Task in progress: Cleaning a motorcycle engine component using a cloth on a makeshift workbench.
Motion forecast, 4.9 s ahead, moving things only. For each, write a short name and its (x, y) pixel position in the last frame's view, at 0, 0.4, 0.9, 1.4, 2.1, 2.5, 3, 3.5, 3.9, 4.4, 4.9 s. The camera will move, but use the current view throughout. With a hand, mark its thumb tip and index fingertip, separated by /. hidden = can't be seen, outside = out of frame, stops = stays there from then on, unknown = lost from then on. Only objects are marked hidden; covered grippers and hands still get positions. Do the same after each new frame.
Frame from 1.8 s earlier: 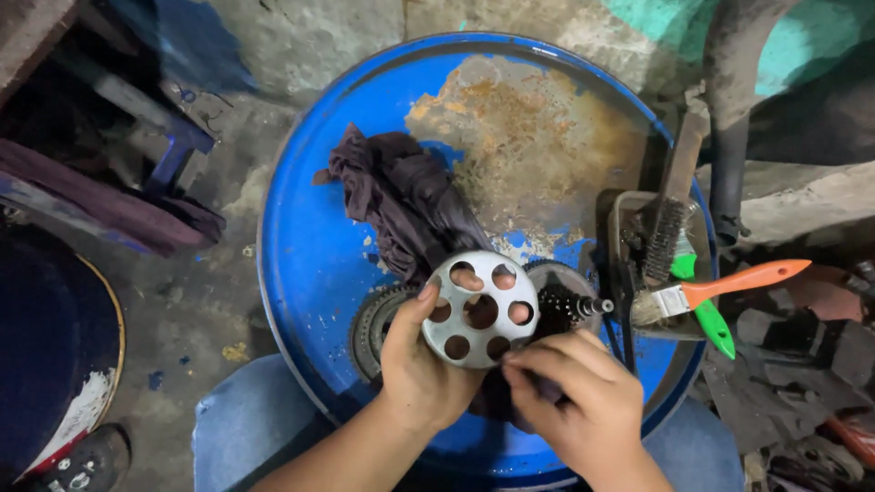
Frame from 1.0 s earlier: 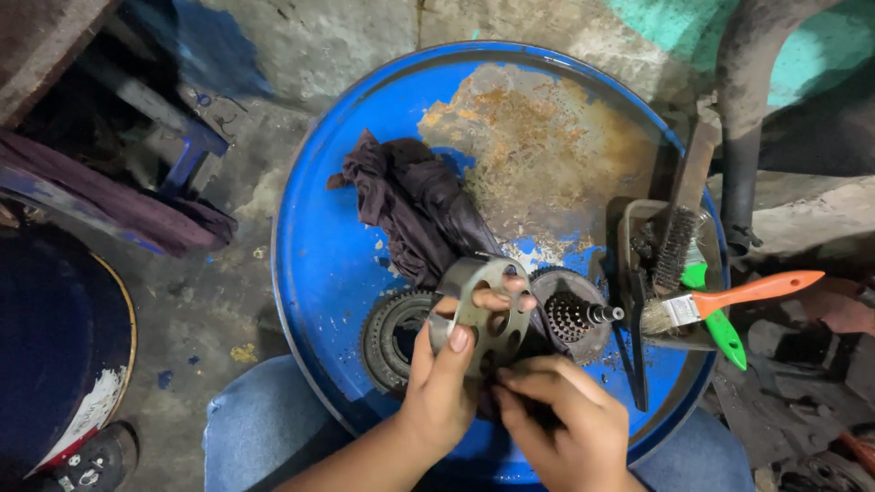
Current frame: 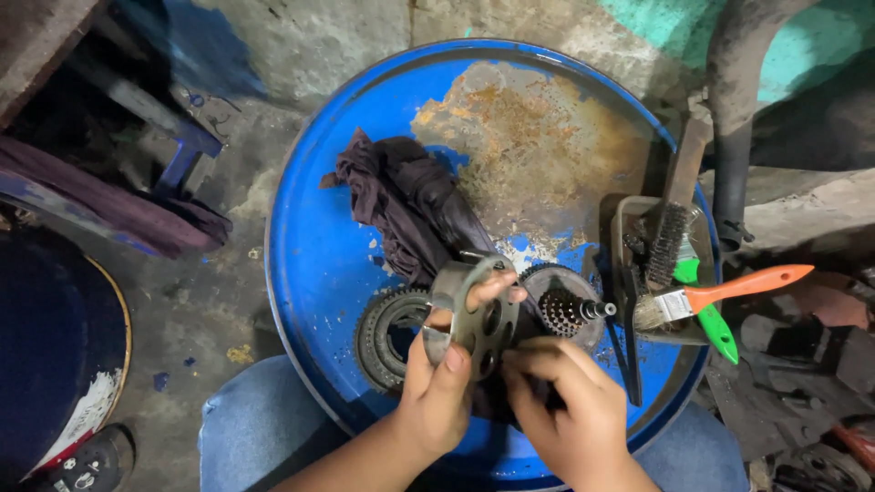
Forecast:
round metal clutch drum with holes: (473, 316) (474, 311) (474, 306) (476, 299) (486, 302) (497, 311) (492, 316) (503, 316) (524, 327) (502, 317) (526, 324)
left hand: (456, 353)/(500, 290) (449, 365)/(494, 280) (445, 380)/(501, 266) (422, 360)/(485, 244) (416, 374)/(500, 250) (418, 371)/(543, 273) (424, 349)/(543, 291) (468, 343)/(556, 325) (512, 351)/(564, 353) (480, 340)/(483, 366) (526, 355)/(572, 346)
right hand: (512, 366)/(510, 366) (511, 382)/(506, 377) (527, 363)/(521, 349) (532, 352)/(525, 340) (538, 363)/(529, 354) (536, 376)/(542, 362) (508, 381)/(511, 372) (512, 378)/(514, 375) (536, 369)/(545, 362) (511, 374)/(515, 370) (546, 359)/(549, 357)

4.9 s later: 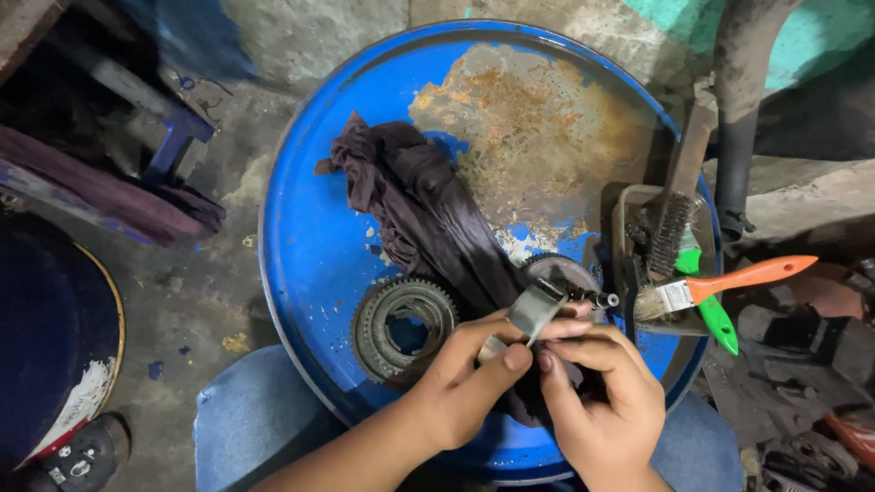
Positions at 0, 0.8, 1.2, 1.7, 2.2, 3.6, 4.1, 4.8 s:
round metal clutch drum with holes: (529, 317) (520, 310) (520, 310) (511, 303) (501, 310) stops
left hand: (529, 350)/(575, 340) (516, 350)/(574, 321) (501, 350)/(515, 335) (515, 335)/(567, 307) (467, 313)/(500, 326) (470, 313)/(543, 306) stops
right hand: (548, 352)/(551, 350) (560, 333)/(568, 337) (560, 333)/(565, 334) (516, 356)/(519, 354) (505, 369)/(510, 364) (529, 344)/(536, 343) (529, 342)/(534, 341) (508, 364)/(514, 358)

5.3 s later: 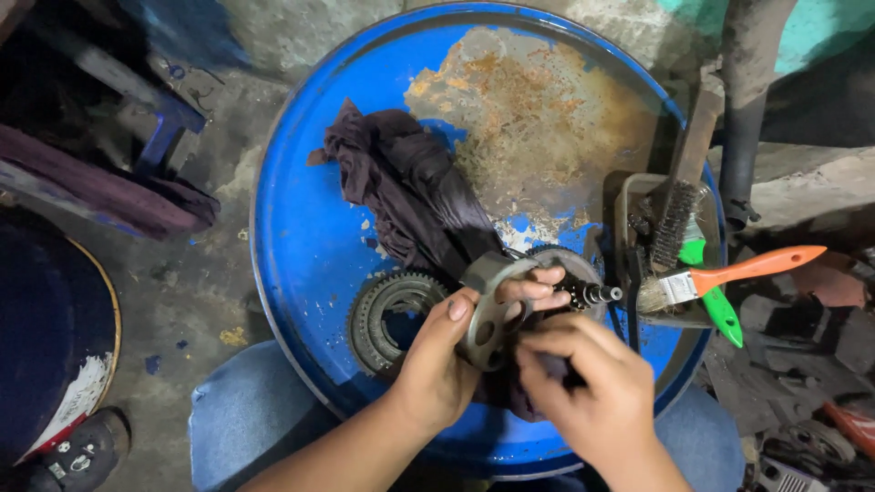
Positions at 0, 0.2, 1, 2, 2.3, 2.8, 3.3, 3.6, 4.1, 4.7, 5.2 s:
left hand: (464, 304)/(543, 293) (466, 302)/(502, 319) (468, 295)/(544, 299) (459, 291)/(534, 293) (459, 290)/(535, 291) (463, 294)/(540, 291) (477, 309)/(546, 299) (472, 307)/(495, 335) (482, 308)/(548, 303) (477, 296)/(545, 296) (475, 287)/(543, 264)
right hand: (525, 350)/(527, 347) (527, 344)/(530, 344) (543, 331)/(542, 327) (521, 345)/(523, 342) (539, 331)/(540, 327) (535, 332)/(537, 330) (524, 344)/(527, 343) (515, 357)/(516, 347) (537, 339)/(532, 332) (551, 341)/(551, 332) (621, 327)/(658, 308)

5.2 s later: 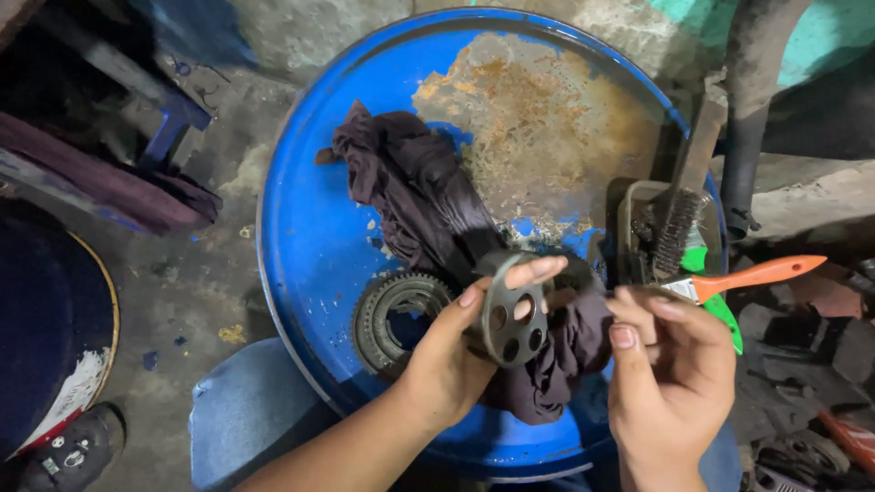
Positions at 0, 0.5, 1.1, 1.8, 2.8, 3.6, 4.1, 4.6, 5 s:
round metal clutch drum with holes: (511, 309) (496, 297) (491, 292) (486, 291) (496, 296) (494, 293) (485, 293) (492, 296) (497, 298)
left hand: (480, 289)/(548, 267) (447, 271)/(520, 243) (433, 270)/(507, 251) (421, 273)/(495, 262) (445, 277)/(529, 260) (439, 275)/(519, 252) (463, 288)/(509, 258) (444, 281)/(513, 270) (465, 284)/(530, 276)
right hand: (623, 332)/(659, 313) (613, 325)/(616, 298) (615, 340)/(616, 340) (494, 420)/(507, 365) (500, 436)/(499, 362) (470, 446)/(467, 371) (468, 439)/(468, 376) (477, 425)/(490, 330) (470, 409)/(499, 325)

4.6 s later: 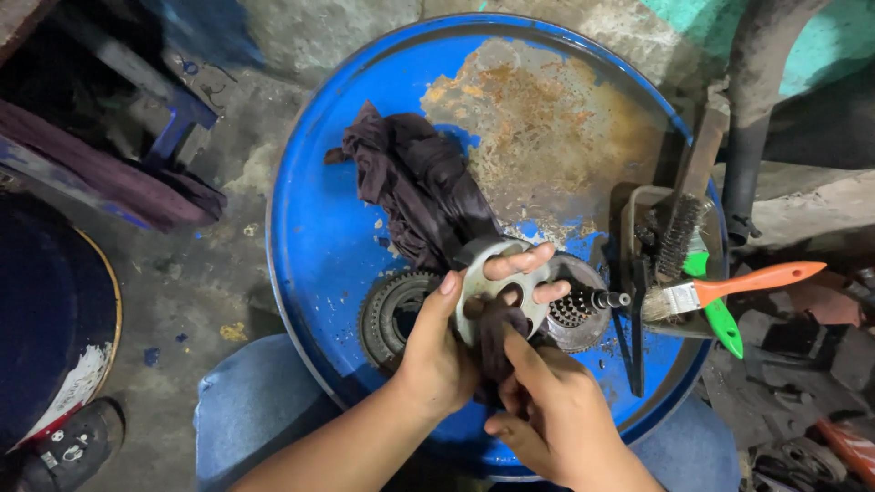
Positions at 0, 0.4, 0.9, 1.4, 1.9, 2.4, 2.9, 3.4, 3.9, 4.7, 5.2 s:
round metal clutch drum with holes: (502, 294) (506, 296) (506, 297) (503, 297) (505, 297) (493, 289) (522, 303) (536, 321) (547, 325) (546, 333) (548, 333)
left hand: (454, 279)/(523, 269) (474, 281)/(538, 275) (474, 278)/(540, 277) (471, 286)/(531, 279) (450, 271)/(536, 270) (453, 270)/(534, 256) (512, 334)/(560, 334) (542, 353)/(551, 364) (543, 352)/(533, 366) (540, 358)/(520, 370) (542, 362)/(524, 370)
right hand: (483, 422)/(495, 329) (475, 406)/(504, 324) (480, 392)/(511, 324) (482, 396)/(510, 335) (485, 392)/(514, 343) (502, 389)/(535, 368) (592, 427)/(579, 350) (598, 376)/(572, 315) (567, 452)/(573, 351) (598, 428)/(574, 329) (603, 442)/(576, 346)

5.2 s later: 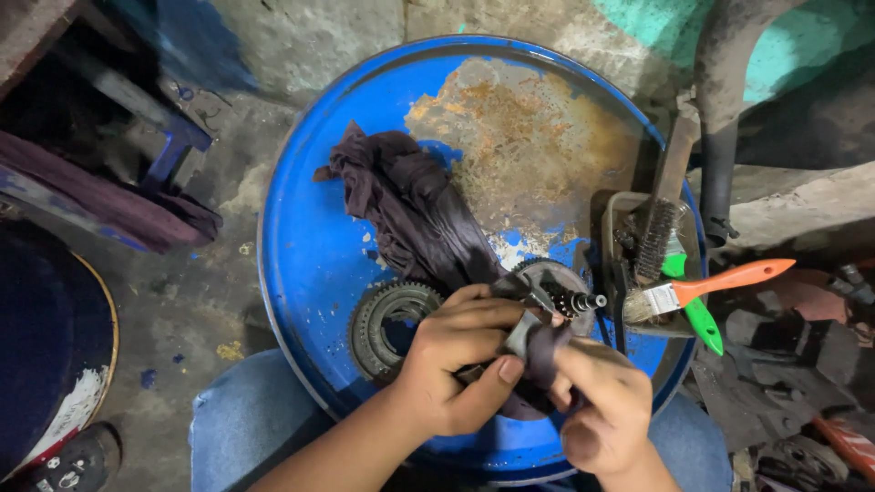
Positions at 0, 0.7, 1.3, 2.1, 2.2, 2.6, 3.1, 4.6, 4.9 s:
round metal clutch drum with holes: (524, 333) (515, 323) (510, 330) (512, 332) (505, 328) (507, 315) (514, 326) (525, 320) (520, 332)
left hand: (516, 360)/(504, 371) (509, 341)/(519, 368) (495, 350)/(510, 373) (493, 353)/(525, 371) (485, 347)/(520, 371) (481, 327)/(513, 362) (504, 340)/(527, 364) (490, 341)/(513, 364) (495, 338)/(521, 354)
right hand: (581, 437)/(554, 346) (587, 413)/(537, 313) (550, 372)/(534, 316) (596, 421)/(545, 296) (570, 452)/(518, 364) (546, 443)/(542, 336) (595, 423)/(538, 319) (553, 482)/(525, 355) (565, 437)/(540, 326)

